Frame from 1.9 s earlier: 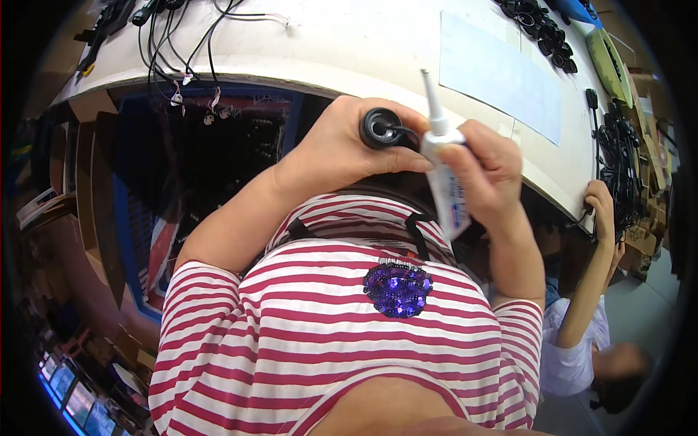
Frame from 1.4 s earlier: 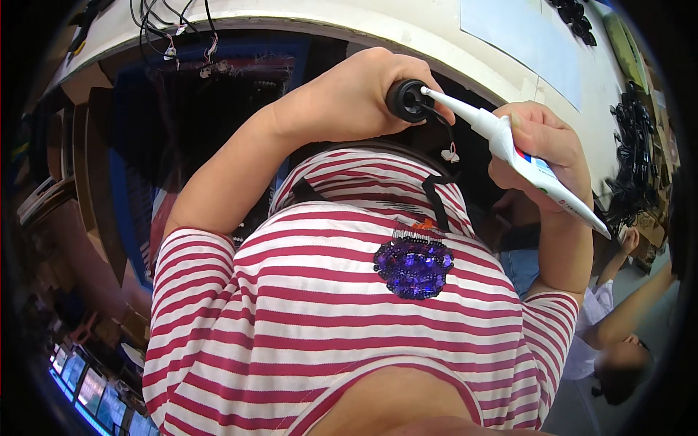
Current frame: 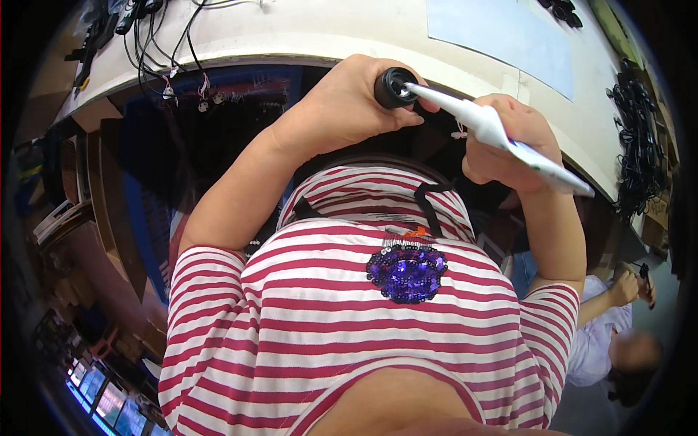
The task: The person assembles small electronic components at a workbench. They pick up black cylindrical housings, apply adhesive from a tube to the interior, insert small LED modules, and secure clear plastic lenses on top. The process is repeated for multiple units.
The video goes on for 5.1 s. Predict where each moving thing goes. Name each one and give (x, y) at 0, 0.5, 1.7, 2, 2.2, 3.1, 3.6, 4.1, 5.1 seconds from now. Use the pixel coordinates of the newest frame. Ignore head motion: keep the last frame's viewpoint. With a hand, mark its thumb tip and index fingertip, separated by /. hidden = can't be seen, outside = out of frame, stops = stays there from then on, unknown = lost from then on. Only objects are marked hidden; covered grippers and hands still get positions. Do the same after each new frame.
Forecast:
white adhesive tube: (497, 133) (525, 86) (514, 70) stops
black gooseneck lamp housing: (396, 88) (413, 86) (435, 103) (402, 107) (320, 16) (315, 22) (389, 43) (407, 62) (365, 63)
clear plastic lens: hidden hidden hidden hidden hidden outside (396, 26) (412, 60) (375, 58)
left hand: (420, 125)/(424, 106) (432, 127)/(444, 88) (475, 129)/(483, 70) (435, 154)/(464, 21) (332, 39)/outside (315, 42)/(352, 26) (398, 71)/(402, 59) (423, 94)/(421, 77) (368, 89)/(384, 66)
right hand: (499, 103)/(487, 139) (524, 51)/(525, 62) (384, 147)/(382, 141) (391, 159)/(385, 149) (418, 106)/(413, 95) outside (412, 35)/(394, 7) outside outside

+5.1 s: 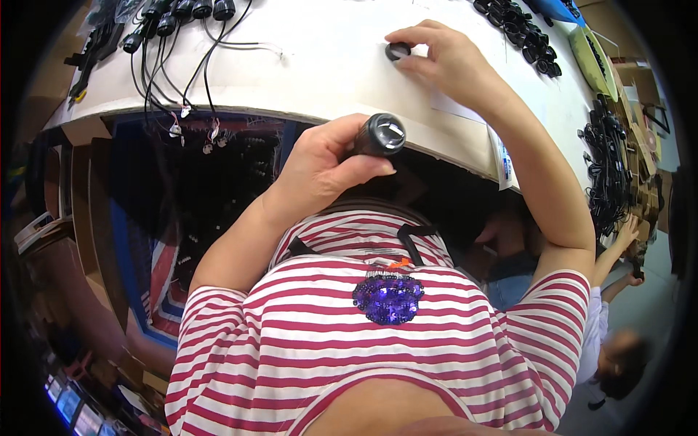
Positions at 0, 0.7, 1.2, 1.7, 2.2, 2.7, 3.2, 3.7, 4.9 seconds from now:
black gooseneck lamp housing: (380, 135) (411, 140) (433, 165) (434, 160) (441, 163) (441, 160) (442, 160) (444, 166) (444, 168)
black retaining ring cap: (398, 50) (435, 136) (462, 173) (463, 162) (469, 166) (467, 158) (469, 161) (470, 166) (469, 168)
left hand: (380, 160)/(395, 138) (418, 169)/(417, 152) (435, 193)/(435, 176) (436, 187)/(445, 162) (437, 188)/(453, 161) (442, 187)/(452, 164) (446, 187)/(451, 166) (449, 193)/(454, 172) (446, 194)/(452, 172)
right hand: (404, 64)/(393, 37) (445, 152)/(433, 113) (457, 191)/(445, 146) (463, 178)/(459, 140) (471, 185)/(460, 144) (464, 182)/(464, 136) (474, 183)/(468, 140) (475, 185)/(465, 143) (468, 193)/(463, 144)

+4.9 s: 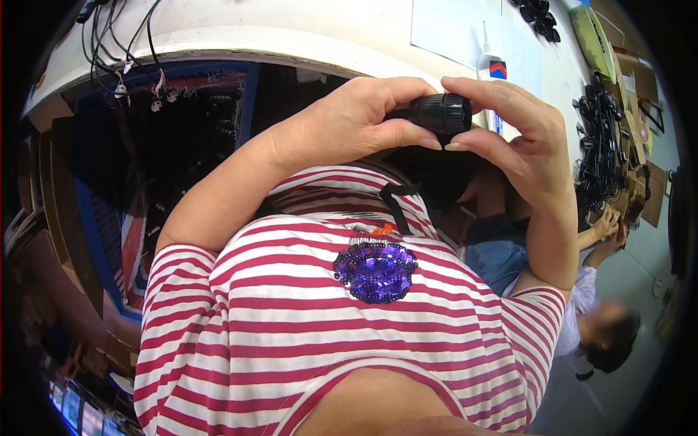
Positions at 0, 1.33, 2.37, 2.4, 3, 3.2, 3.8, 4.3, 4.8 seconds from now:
black gooseneck lamp housing: (429, 113) (430, 95) (353, 57) (355, 54) (444, 120) (536, 69) (587, 105) (589, 106) hidden
black retaining ring cap: (460, 113) (467, 94) outside outside outside outside (590, 77) hidden hidden
left hand: (430, 144)/(438, 119) (439, 128)/(444, 92) (348, 11)/(388, 14) (345, 5)/(388, 9) (494, 57)/(500, 14) (528, 98)/(505, 8) (411, 86)/(426, 58) (393, 78)/(411, 63) unknown
right hand: (458, 144)/(454, 84) (454, 97)/(471, 83) (382, 144)/(373, 129) (375, 141)/(369, 130) (424, 202)/(415, 156) (528, 182)/(534, 144) (570, 108)/(577, 106) (576, 115)/(578, 109) (450, 93)/(444, 74)

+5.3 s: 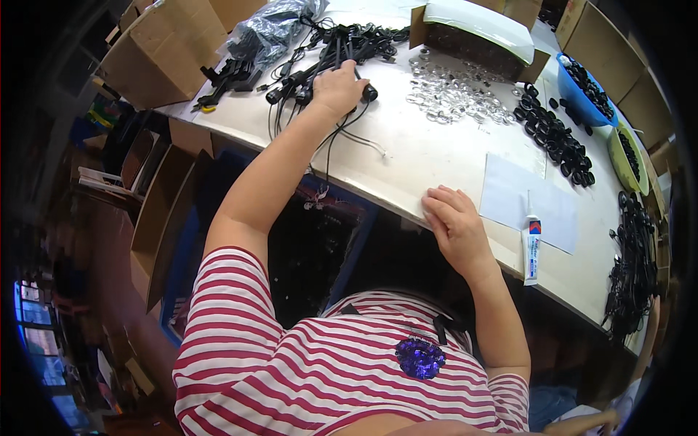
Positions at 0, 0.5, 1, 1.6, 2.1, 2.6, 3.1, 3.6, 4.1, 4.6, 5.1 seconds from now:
black gooseneck lamp housing: (333, 78) (309, 62) (336, 132) (489, 188) (427, 210) (405, 203) (411, 219) (421, 230) (442, 275) hidden hidden
left hand: (361, 82)/(347, 64) (313, 42)/(315, 29) (324, 144)/(347, 127) (375, 181)/(402, 166) (391, 178)/(433, 165) (379, 196)/(418, 161) (403, 215)/(430, 192) (422, 241)/(442, 211) (435, 292)/(451, 264) (420, 253)/(420, 247) (421, 263)/(418, 261)
right hand: (431, 214)/(428, 202) (428, 215)/(426, 201) (515, 253)/(550, 197) (488, 281)/(485, 274) (449, 288)/(455, 283) (446, 280)/(443, 272) (436, 293)/(433, 291) (448, 286)/(453, 269) (440, 262)/(439, 252) (437, 266)/(440, 263) (443, 271)/(443, 270)

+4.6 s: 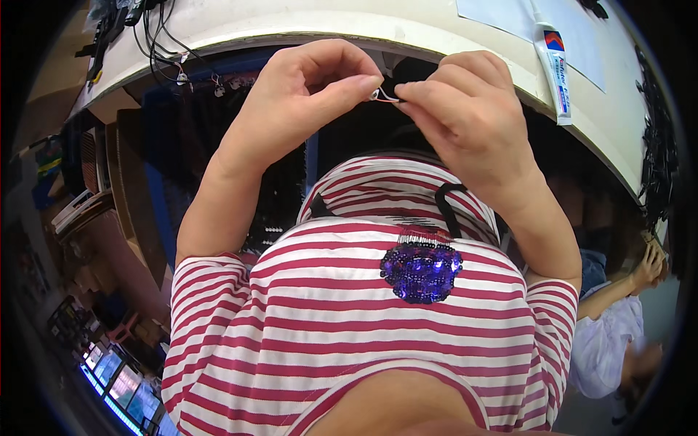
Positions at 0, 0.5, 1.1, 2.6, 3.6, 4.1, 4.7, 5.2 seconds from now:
black gooseneck lamp housing: hidden hidden hidden hidden hidden hidden (407, 96) (346, 70)
left hand: (374, 88)/(375, 80) (385, 104)/(381, 103) (390, 107)/(384, 106) (396, 89)/(392, 94) (387, 78)/(390, 89) (404, 98)/(403, 88) (423, 121)/(426, 74) (394, 93)/(393, 90)
right hand: (414, 103)/(416, 97) (425, 110)/(426, 108) (425, 105)/(422, 111) (424, 97)/(425, 81) (421, 96)/(415, 85) (423, 92)/(419, 79) (450, 114)/(458, 105) (550, 50)/(558, 37)

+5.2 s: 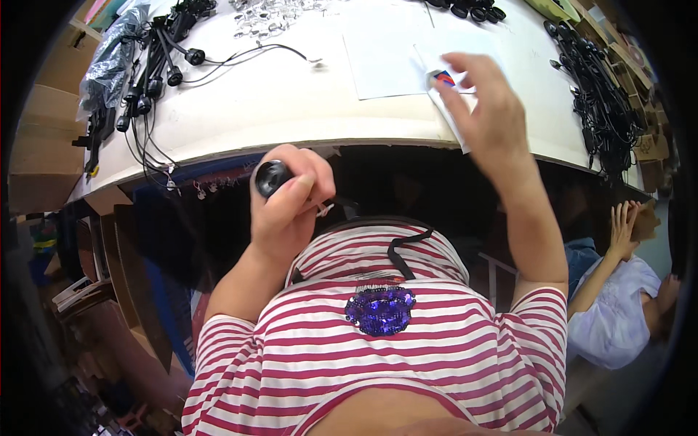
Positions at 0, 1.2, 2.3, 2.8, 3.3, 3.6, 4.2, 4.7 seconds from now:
white adhesive tube: (448, 98) (365, 184) (377, 190) (375, 192) (389, 187) (455, 198) (444, 212) (429, 217)
black gooseneck lamp housing: (274, 180) (312, 173) (327, 180) (325, 180) (336, 175) (342, 178) (357, 192) (354, 191)
left hand: (306, 188)/(307, 185) (351, 179)/(351, 164) (365, 189)/(364, 178) (363, 190)/(361, 182) (376, 193)/(374, 175) (371, 197)/(375, 174) (360, 209)/(380, 196) (358, 206)/(372, 190)
right hand: (435, 95)/(441, 78) (346, 173)/(358, 171) (359, 176)/(371, 183) (356, 180)/(370, 184) (369, 176)/(385, 180) (428, 182)/(440, 210) (402, 190)/(394, 212) (388, 195)/(391, 215)

